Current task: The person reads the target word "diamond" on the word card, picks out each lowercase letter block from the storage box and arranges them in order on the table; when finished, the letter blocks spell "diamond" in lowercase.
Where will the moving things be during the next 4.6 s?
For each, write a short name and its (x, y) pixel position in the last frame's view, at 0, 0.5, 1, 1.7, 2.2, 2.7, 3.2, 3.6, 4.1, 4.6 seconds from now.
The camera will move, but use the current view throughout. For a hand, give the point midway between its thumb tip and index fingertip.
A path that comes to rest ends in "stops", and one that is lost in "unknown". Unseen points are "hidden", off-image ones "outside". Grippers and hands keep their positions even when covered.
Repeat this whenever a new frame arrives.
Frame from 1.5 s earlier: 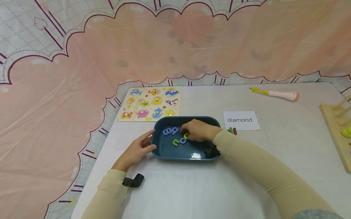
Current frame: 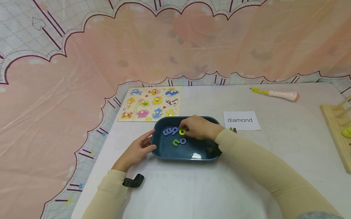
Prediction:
yellow letter a block: (182, 132) (186, 128) (198, 126) (215, 124) (231, 122) (242, 123) (243, 127) (241, 130) stops
right hand: (178, 132) (182, 129) (195, 126) (213, 125) (228, 123) (239, 124) (239, 127) (238, 129) stops

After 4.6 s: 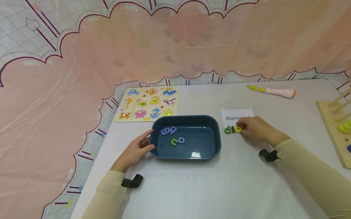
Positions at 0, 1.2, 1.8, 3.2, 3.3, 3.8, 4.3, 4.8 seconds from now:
right hand: (234, 129) (235, 128) (231, 121) (189, 129) (188, 129) (183, 126) (174, 128) (165, 132)

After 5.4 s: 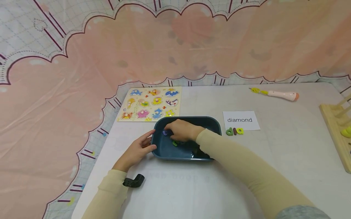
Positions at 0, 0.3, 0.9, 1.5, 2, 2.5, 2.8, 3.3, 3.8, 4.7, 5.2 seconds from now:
purple letter m block: (166, 132) (166, 133) (166, 133) (170, 135) (173, 136) (174, 136) (173, 135) (174, 137) (173, 137) (174, 132) (181, 129)
right hand: (163, 134) (162, 134) (162, 134) (165, 134) (167, 134) (167, 134) (167, 133) (166, 136) (169, 135) (171, 131) (179, 128)

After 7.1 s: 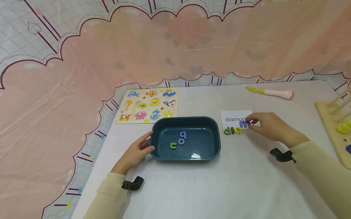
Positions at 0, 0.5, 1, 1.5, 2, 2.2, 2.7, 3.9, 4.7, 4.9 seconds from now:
right hand: (243, 124) (245, 126) (244, 129) (244, 129) (244, 130) (244, 130) (243, 130) (231, 124) (200, 130) (193, 133)

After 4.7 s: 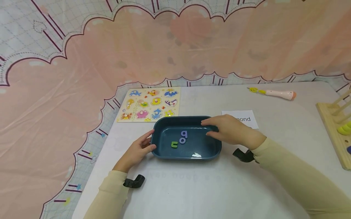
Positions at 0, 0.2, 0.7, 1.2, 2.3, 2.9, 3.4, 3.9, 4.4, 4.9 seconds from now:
purple letter o block: (182, 141) (182, 141) (182, 141) (182, 141) (184, 143) (185, 144) (184, 145) (185, 145) (185, 142) (191, 135)
right hand: (201, 129) (194, 132) (185, 138) (180, 140) (180, 144) (179, 144) (179, 145) (180, 145) (180, 142) (187, 135)

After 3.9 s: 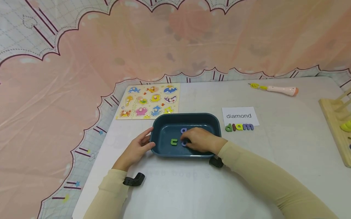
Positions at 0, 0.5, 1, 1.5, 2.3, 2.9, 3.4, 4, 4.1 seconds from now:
purple letter o block: (184, 143) (185, 140) (191, 133) (209, 125) (244, 120) (257, 124) stops
right hand: (179, 143) (179, 140) (186, 133) (206, 125) (241, 120) (252, 123) (254, 126) stops

